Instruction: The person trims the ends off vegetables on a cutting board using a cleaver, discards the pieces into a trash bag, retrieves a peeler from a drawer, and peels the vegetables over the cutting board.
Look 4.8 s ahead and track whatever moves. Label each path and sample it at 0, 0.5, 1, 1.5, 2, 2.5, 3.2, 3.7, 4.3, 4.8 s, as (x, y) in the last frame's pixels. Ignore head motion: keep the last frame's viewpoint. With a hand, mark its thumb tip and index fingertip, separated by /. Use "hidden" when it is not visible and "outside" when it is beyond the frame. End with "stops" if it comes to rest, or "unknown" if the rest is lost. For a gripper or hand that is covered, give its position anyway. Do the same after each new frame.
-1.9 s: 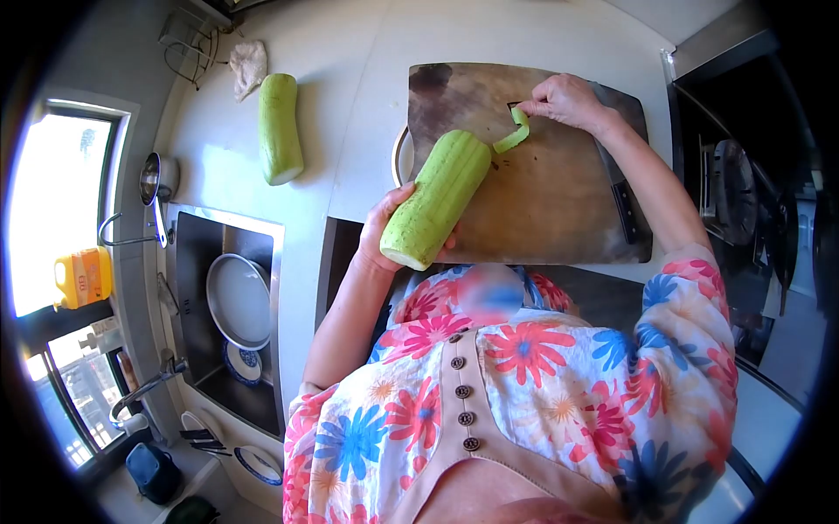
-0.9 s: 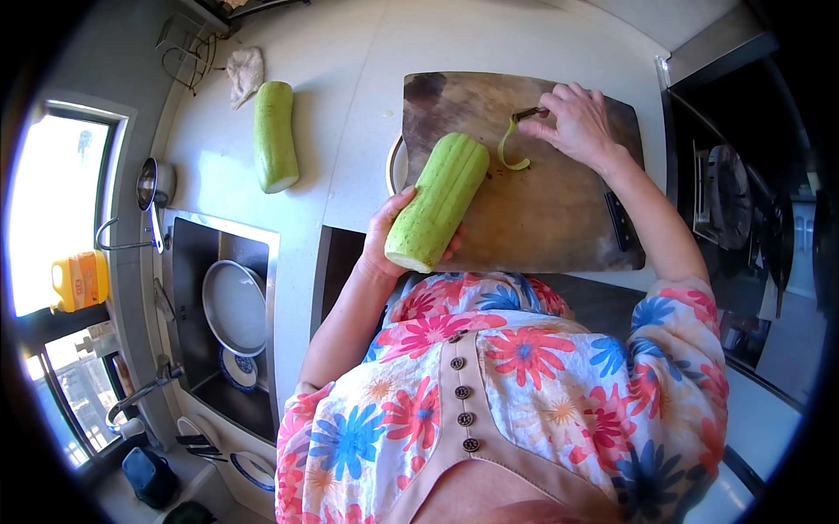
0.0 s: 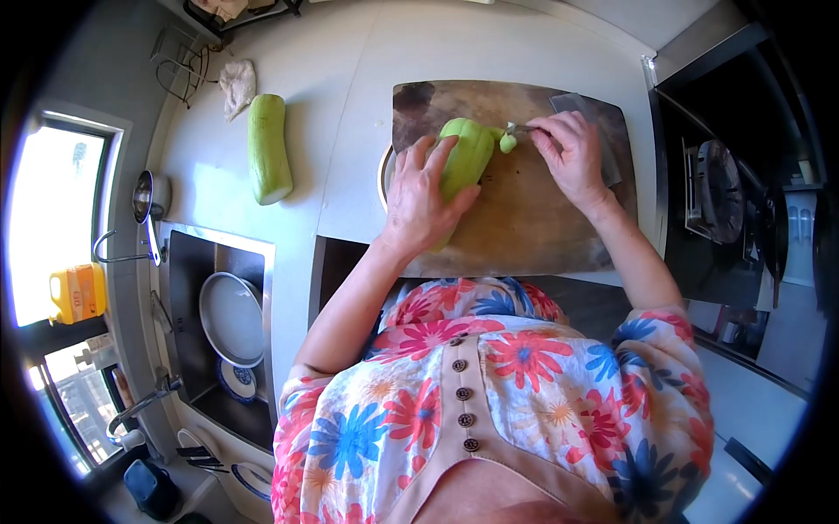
thick green gourd half: (455, 173) (425, 179) (399, 168) (367, 151) (363, 149) (363, 145) stops
small metal peeler: (520, 128) (510, 143) (524, 133) (501, 145) (497, 147) (493, 162) (496, 168) (522, 149) (496, 153) (469, 175)
left hand: (471, 190)/(453, 138) (499, 159)/(490, 160) (507, 170)/(490, 156) (389, 124)/(391, 91) (403, 127)/(408, 106) (478, 164)/(480, 163) (479, 166)/(483, 171) (475, 162)/(479, 164) (441, 165)/(444, 154) (376, 158)/(360, 106)
right hand: (531, 133)/(534, 126) (522, 150)/(523, 138) (529, 142)/(528, 138) (509, 151)/(502, 153) (505, 155)/(498, 159) (499, 164)/(492, 169) (502, 172)/(493, 175) (520, 158)/(507, 159) (501, 163)/(492, 171) (471, 165)/(475, 175)

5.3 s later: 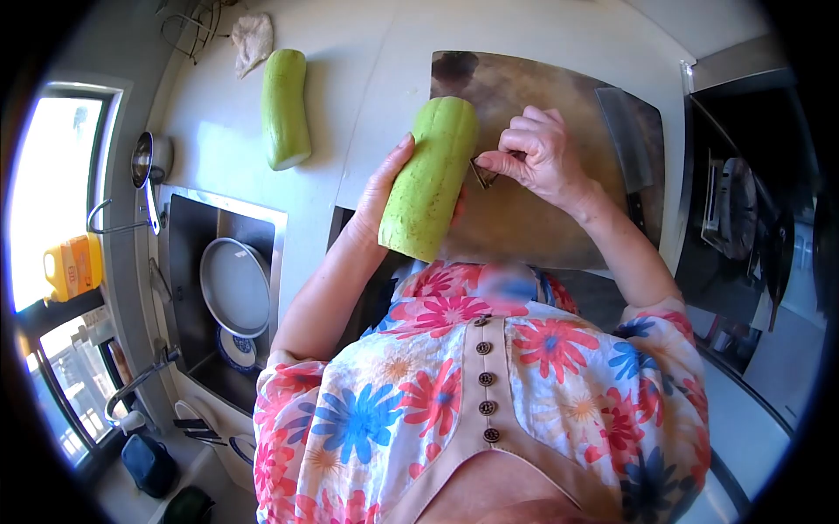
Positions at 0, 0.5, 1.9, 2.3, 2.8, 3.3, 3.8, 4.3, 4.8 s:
thick green gourd half: (430, 178) (432, 191) (438, 176) (436, 156) (462, 156) (456, 165) (465, 177) (472, 196) (464, 193)
small metal peeler: (485, 172) (446, 232) (540, 121) (510, 125) (518, 111) (519, 134) (485, 210) (513, 149) (550, 104)
left hand: (404, 136)/(456, 158) (416, 146)/(457, 151) (396, 142)/(469, 145) (402, 124)/(463, 118) (436, 126)/(479, 130) (422, 131)/(478, 133) (439, 135)/(486, 143) (449, 155)/(499, 175) (428, 154)/(495, 172)
right hand: (478, 167)/(515, 161) (437, 226)/(481, 199) (526, 138)/(557, 126) (522, 125)/(532, 127) (526, 117)/(529, 115) (520, 147)/(520, 145) (480, 206)/(522, 185) (509, 149)/(547, 142) (546, 108)/(578, 112)

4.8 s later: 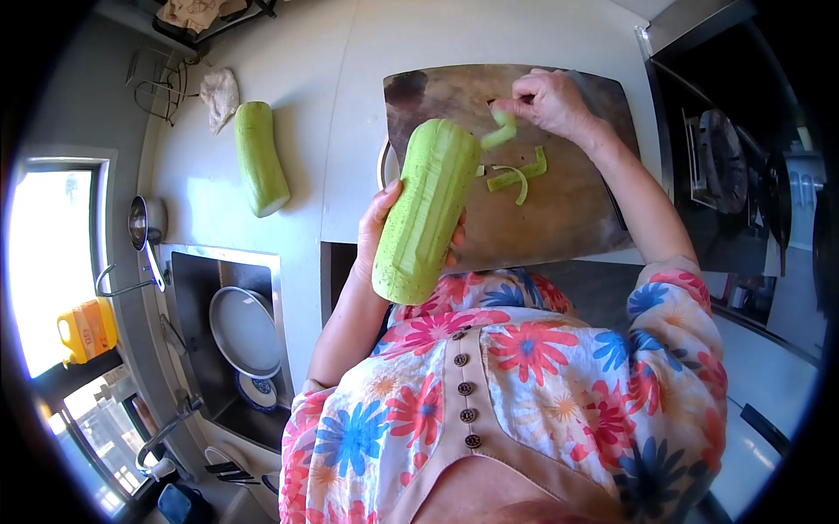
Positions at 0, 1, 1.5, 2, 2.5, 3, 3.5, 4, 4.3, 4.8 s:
thick green gourd half: (426, 210) (439, 166) (463, 181) (468, 197) (388, 214) (457, 178) (467, 182) (459, 179) stops
small metal peeler: (499, 103) (486, 127) (532, 118) (522, 129) (468, 188) (524, 161) (530, 159) (528, 172) (526, 180) (553, 181)
left hand: (385, 180)/(453, 183) (394, 143)/(454, 132) (426, 154)/(474, 141) (421, 174)/(475, 147) (365, 206)/(377, 175) (471, 179)/(420, 128) (458, 161)/(450, 142) (511, 181)/(511, 168) (519, 188)/(515, 186) (534, 186)/(538, 186)
right hand: (496, 109)/(530, 105) (498, 136)/(497, 125) (538, 133)/(529, 127) (511, 155)/(502, 150) (484, 183)/(473, 173) (538, 172)/(529, 158) (538, 173)/(532, 170) (537, 185)/(527, 193) (532, 188)/(523, 193) (555, 187)/(543, 189)

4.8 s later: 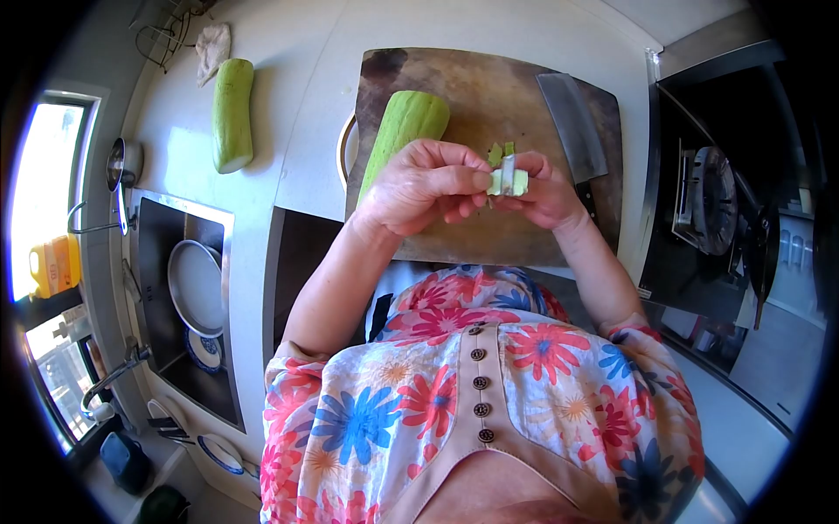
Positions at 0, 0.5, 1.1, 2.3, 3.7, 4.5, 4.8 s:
thick green gourd half: (399, 152) (399, 152) (403, 158) (351, 172) (367, 187) (341, 163) (363, 138)
small metal peeler: (507, 174) (573, 142) (540, 146) (362, 218) (402, 161) (470, 100) (442, 97)
left hand: (481, 174)/(486, 176) (481, 170)/(483, 163) (424, 163)/(389, 103) (345, 128)/(387, 131) (353, 147)/(400, 157) (312, 126)/(381, 122) (336, 104)/(390, 98)
right hand: (508, 181)/(495, 182) (570, 156)/(553, 168) (543, 158)/(527, 168) (358, 209)/(404, 183) (400, 162)/(447, 143) (461, 117)/(493, 102) (451, 101)/(467, 102)

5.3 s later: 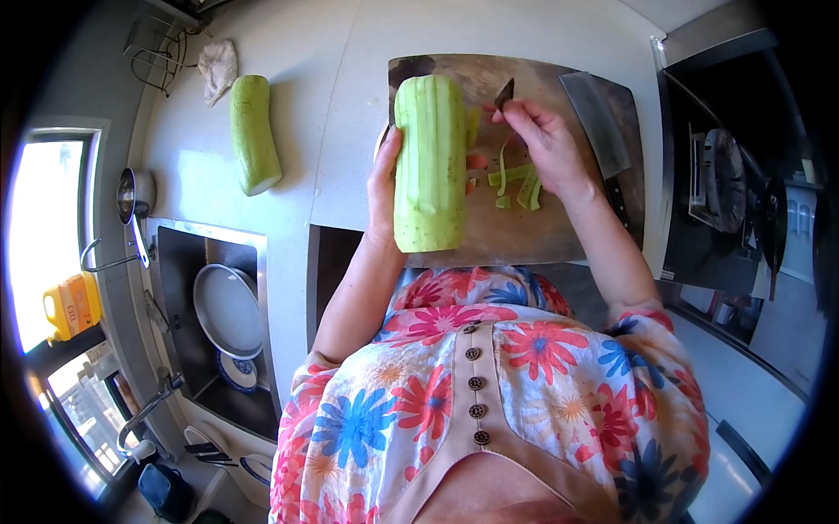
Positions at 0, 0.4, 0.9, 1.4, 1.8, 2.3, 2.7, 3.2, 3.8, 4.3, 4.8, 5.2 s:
thick green gourd half: (430, 164) (429, 169) (439, 176) (420, 194) (418, 175) (417, 212) (411, 182) (429, 162) (417, 168) (429, 194) (408, 175) (405, 168)
small metal peeler: (505, 96) (506, 114) (466, 223) (509, 104) (456, 214) (511, 90) (493, 120) (484, 117) (495, 143) (488, 99) (509, 106) (478, 167)
left hand: (389, 128)/(446, 117) (386, 129)/(458, 122) (407, 133)/(454, 125) (378, 153)/(450, 151) (372, 140)/(432, 127) (373, 171)/(448, 166) (363, 147)/(435, 132) (382, 132)/(442, 122) (370, 137)/(443, 124) (383, 156)/(456, 155) (356, 140)/(430, 138) (367, 134)/(424, 129)
right hand: (510, 104)/(495, 114) (514, 119)/(506, 121) (457, 212)/(506, 184) (505, 99)/(546, 103) (450, 204)/(501, 182) (503, 86)/(540, 91) (489, 115)/(528, 118) (487, 110)/(516, 118) (484, 141)/(495, 153) (484, 99)/(509, 99) (504, 102)/(526, 114) (475, 159)/(513, 157)

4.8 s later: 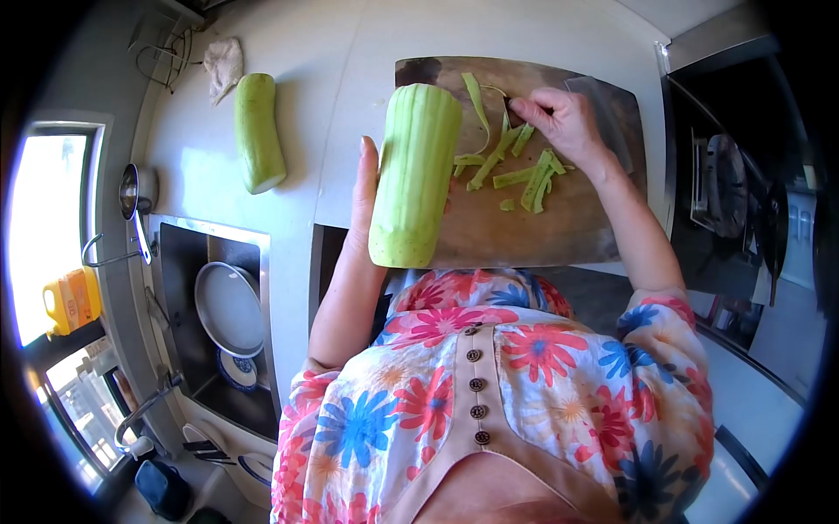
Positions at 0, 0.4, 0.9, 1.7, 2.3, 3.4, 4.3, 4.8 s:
thick green gourd half: (414, 176) (411, 169) (427, 185) (427, 185) (416, 169) (442, 198) (437, 202) (426, 177)
small metal peeler: (515, 109) (484, 169) (451, 191) (465, 148) (507, 113) (517, 86) (512, 90) (446, 225)
left hand: (363, 139)/(436, 139) (374, 134)/(431, 131) (411, 157)/(447, 155) (405, 158)/(450, 162) (384, 150)/(438, 142) (396, 172)/(471, 168) (406, 175)/(465, 176) (399, 140)/(439, 134)
right hand: (510, 105)/(532, 118) (481, 161)/(518, 160) (452, 185)/(489, 163) (459, 156)/(502, 139) (503, 114)/(534, 109) (506, 84)/(540, 87) (500, 88)/(534, 93) (440, 216)/(489, 191)

